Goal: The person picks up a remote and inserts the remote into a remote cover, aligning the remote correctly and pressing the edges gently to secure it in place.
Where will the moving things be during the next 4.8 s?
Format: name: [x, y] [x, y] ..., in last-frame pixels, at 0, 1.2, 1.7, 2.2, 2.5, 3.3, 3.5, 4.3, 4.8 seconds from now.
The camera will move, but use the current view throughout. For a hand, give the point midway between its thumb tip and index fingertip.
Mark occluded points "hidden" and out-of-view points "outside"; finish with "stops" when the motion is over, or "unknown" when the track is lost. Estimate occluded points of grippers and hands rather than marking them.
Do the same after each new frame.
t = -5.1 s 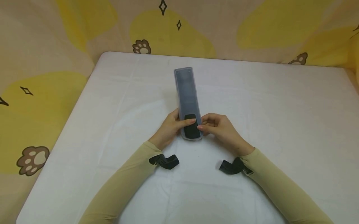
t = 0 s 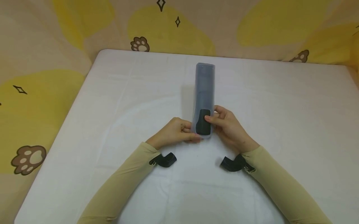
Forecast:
black remote control: [205, 101] [206, 99] [204, 100] [205, 100] [206, 99] [196, 96] [199, 92] [204, 86] [200, 88]
translucent silicone remote cover: [204, 100] [206, 99] [204, 99] [205, 100] [206, 98] [196, 95] [199, 91] [204, 86] [200, 87]
left hand: [197, 138] [192, 133] [193, 134] [192, 134] [191, 129] [189, 106] [191, 101] [195, 96] [197, 97]
right hand: [203, 114] [204, 113] [203, 113] [203, 114] [203, 114] [196, 112] [201, 104] [205, 100] [200, 103]

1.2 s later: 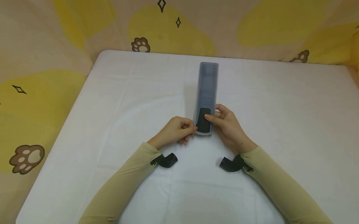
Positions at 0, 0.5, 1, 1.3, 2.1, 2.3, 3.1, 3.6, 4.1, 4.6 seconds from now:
black remote control: [206, 100] [205, 100] [206, 100] [207, 99] [197, 96] [199, 92] [205, 86] [201, 88] [195, 92] [199, 92]
translucent silicone remote cover: [206, 99] [205, 99] [206, 100] [207, 98] [197, 95] [199, 91] [205, 86] [201, 87] [195, 91] [199, 92]
left hand: [193, 133] [193, 134] [192, 134] [192, 129] [189, 106] [191, 101] [195, 96] [197, 97] [197, 99] [198, 103]
right hand: [204, 113] [203, 113] [203, 114] [203, 114] [197, 112] [201, 104] [205, 100] [201, 103] [202, 103] [205, 104]

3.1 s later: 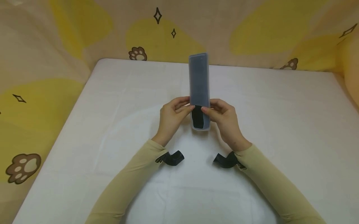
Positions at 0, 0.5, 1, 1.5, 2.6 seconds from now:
black remote control: [200, 93] [196, 94] [190, 98] [195, 99] [196, 104]
translucent silicone remote cover: [200, 93] [196, 94] [190, 98] [195, 99] [196, 104]
left hand: [191, 102] [193, 104] [192, 105] [194, 109] [187, 107]

